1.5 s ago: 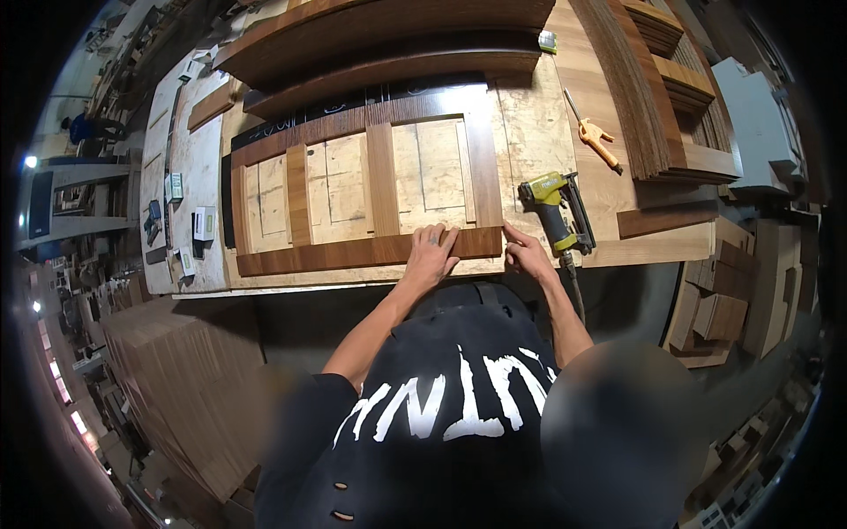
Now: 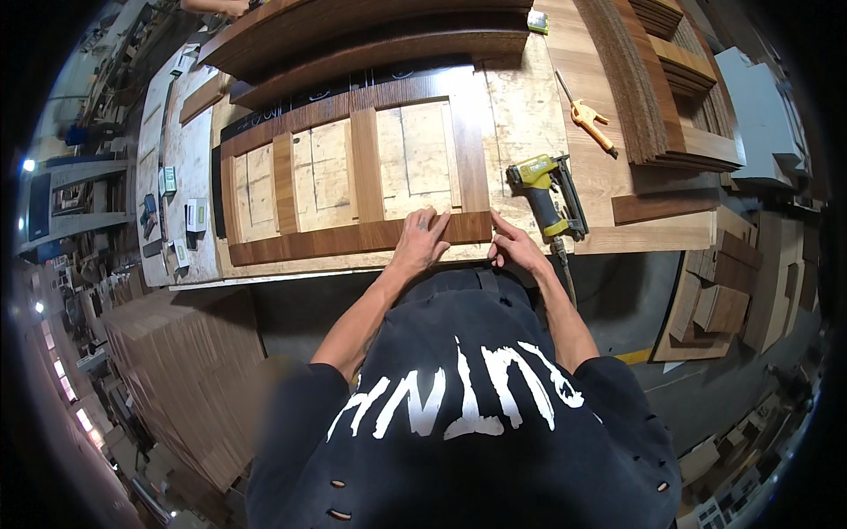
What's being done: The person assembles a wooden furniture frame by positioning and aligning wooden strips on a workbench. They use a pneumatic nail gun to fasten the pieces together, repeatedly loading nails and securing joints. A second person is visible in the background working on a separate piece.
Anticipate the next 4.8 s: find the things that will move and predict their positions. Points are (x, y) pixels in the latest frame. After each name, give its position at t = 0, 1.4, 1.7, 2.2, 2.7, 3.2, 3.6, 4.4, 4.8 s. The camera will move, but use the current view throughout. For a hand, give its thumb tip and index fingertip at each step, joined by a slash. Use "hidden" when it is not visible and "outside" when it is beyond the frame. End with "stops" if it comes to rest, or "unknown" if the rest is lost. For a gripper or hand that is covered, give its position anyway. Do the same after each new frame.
yellow pneumatic nail gun: (545, 193) (545, 193) (545, 193) (545, 193) (543, 176) (520, 214) (523, 216) (516, 218) (510, 216)
left hand: (446, 245)/(447, 213) (471, 249)/(471, 213) stops
right hand: (496, 238)/(491, 210) (493, 248)/(495, 215) (493, 248)/(494, 215) (503, 242)/(497, 216) (539, 196)/(561, 163) (515, 233)/(519, 220) (520, 236)/(521, 221) (514, 234)/(519, 223) (509, 234)/(513, 221)

